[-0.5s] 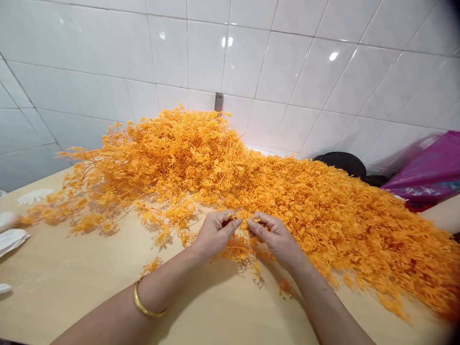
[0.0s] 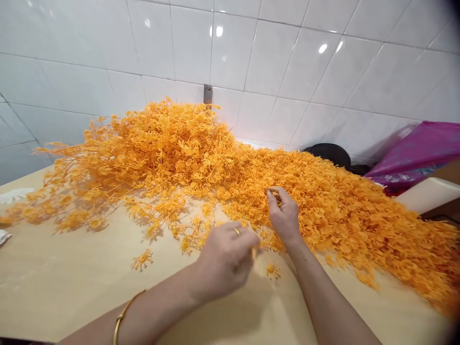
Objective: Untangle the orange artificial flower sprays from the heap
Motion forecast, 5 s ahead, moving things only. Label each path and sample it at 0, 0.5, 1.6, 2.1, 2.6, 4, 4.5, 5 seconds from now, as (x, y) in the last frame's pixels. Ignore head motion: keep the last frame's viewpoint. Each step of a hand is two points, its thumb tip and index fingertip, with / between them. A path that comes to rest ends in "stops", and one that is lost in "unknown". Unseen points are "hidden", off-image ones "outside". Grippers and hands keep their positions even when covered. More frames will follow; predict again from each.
long orange artificial flower spray: hidden hidden hidden (212, 226) (219, 271) (200, 263) (192, 271) (192, 273)
left hand: (256, 252)/(256, 257) outside (170, 213)/(165, 217) (202, 185)/(210, 197) (233, 213)/(228, 212) (223, 202)/(221, 210) (227, 208)/(218, 218) (231, 218)/(219, 221)
right hand: (269, 193)/(266, 194) (240, 213)/(238, 209) unknown

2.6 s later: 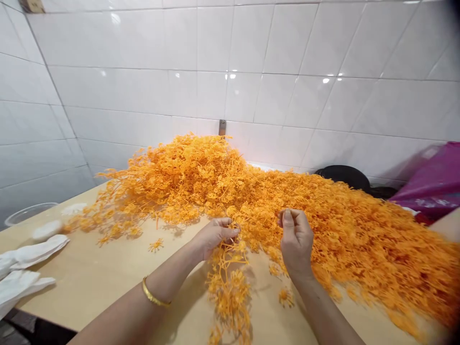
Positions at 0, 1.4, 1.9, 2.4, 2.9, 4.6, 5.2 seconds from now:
long orange artificial flower spray: (230, 287) (213, 279) (205, 286) (205, 287) (207, 290) (208, 292) (207, 287)
left hand: (243, 231)/(239, 231) (234, 221)/(232, 228) (238, 226)/(229, 236) (241, 236)/(231, 239) (248, 235)/(237, 243) (231, 226)/(228, 226) (225, 210)/(222, 223)
right hand: (286, 215)/(281, 221) (258, 221)/(259, 229) (313, 210)/(311, 215) (239, 230)/(237, 230) (266, 213)/(266, 227) unknown

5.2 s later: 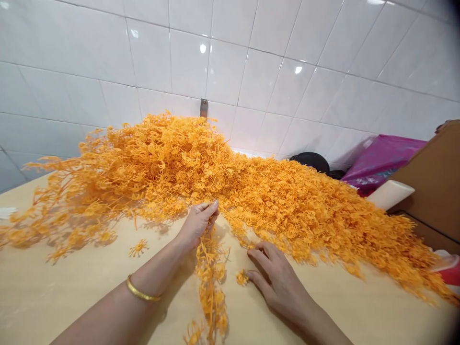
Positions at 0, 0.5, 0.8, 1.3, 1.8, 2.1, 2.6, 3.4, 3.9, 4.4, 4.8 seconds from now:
long orange artificial flower spray: (210, 283) (208, 277) (180, 267) (194, 263) (200, 269) (200, 272) (199, 274) (202, 280) (202, 280) (202, 274) (202, 276)
loose orange flower head: (242, 278) (232, 239) hidden hidden hidden hidden hidden hidden hidden hidden hidden
left hand: (220, 201)/(216, 215) (212, 196)/(212, 210) (190, 187)/(192, 196) (204, 194)/(207, 205) (224, 205)/(224, 214) (229, 210)/(223, 222) (227, 209)/(223, 221) (229, 213)/(223, 224) stops
right hand: (251, 268)/(246, 259) (238, 237)/(232, 228) (237, 221)/(239, 224) (228, 203)/(222, 202) (242, 193)/(242, 202) (248, 192)/(251, 203) (240, 192)/(240, 201) (256, 186)/(255, 191) (255, 192)/(253, 192) (250, 196)/(250, 198) (275, 187)/(274, 187)

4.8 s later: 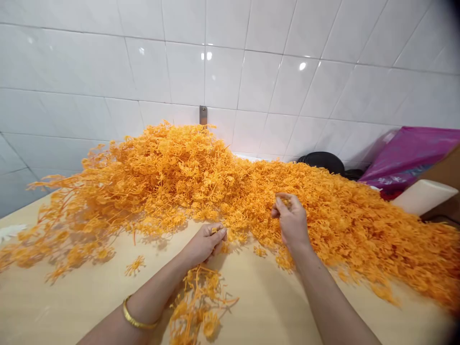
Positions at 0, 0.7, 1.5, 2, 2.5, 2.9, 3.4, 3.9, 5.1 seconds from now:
long orange artificial flower spray: (198, 302) (193, 304) (195, 305) (194, 313) (197, 303) (203, 295) (186, 283) (178, 279) (187, 298)
left hand: (229, 229)/(225, 240) (228, 227)/(223, 239) (231, 226)/(226, 239) (230, 228)/(226, 242) (226, 228)/(225, 239) (223, 227)/(227, 228) (214, 228)/(213, 217) (203, 217)/(199, 225) (220, 225)/(217, 230)
right hand: (279, 198)/(279, 197) (290, 197)/(286, 202) (247, 210)/(253, 225) (256, 203)/(259, 217) (258, 207)/(256, 203) (233, 228)/(226, 229) (243, 220)/(239, 215) (234, 250)/(227, 232) (260, 300)/(251, 265)

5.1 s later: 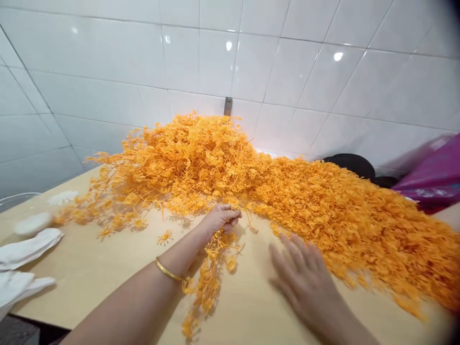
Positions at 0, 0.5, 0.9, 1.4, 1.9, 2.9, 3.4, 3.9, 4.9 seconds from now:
long orange artificial flower spray: (210, 271) (208, 280) (208, 276) (212, 265) (266, 211) (248, 224) (240, 230) (241, 228) (245, 233)
left hand: (242, 213)/(238, 217) (253, 225)/(243, 230) (249, 219)/(242, 227) (239, 206)/(242, 215) (223, 189)/(227, 212) (251, 212)/(251, 212) (249, 214)/(248, 221) (245, 212)/(246, 217) (253, 215)/(250, 221)
right hand: (276, 285)/(269, 253) (248, 209)/(247, 219) (311, 191)/(311, 187) (253, 216)/(252, 225) (304, 196)/(300, 202) (286, 224)/(276, 211) (262, 210)/(265, 220) (259, 215)/(254, 222) (294, 200)/(292, 212)

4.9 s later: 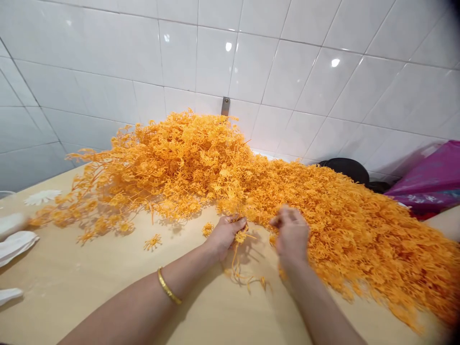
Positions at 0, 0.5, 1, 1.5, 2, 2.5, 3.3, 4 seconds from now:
long orange artificial flower spray: (239, 238) (237, 236) (239, 248) (249, 239) (241, 231) (259, 231) (251, 241) (247, 242)
left hand: (248, 218)/(245, 225) (248, 220)/(249, 231) (246, 221)/(246, 222) (241, 214)/(237, 215) (231, 209)/(231, 209) (241, 215)/(244, 221) (248, 218)/(244, 233) (240, 215)/(239, 219)
right hand: (291, 205)/(289, 216) (261, 217)/(256, 216) (253, 224)/(257, 234) (293, 209)/(298, 201) (250, 234)/(244, 229) (284, 210)/(282, 222) (244, 233)/(241, 234) (281, 214)/(280, 217)

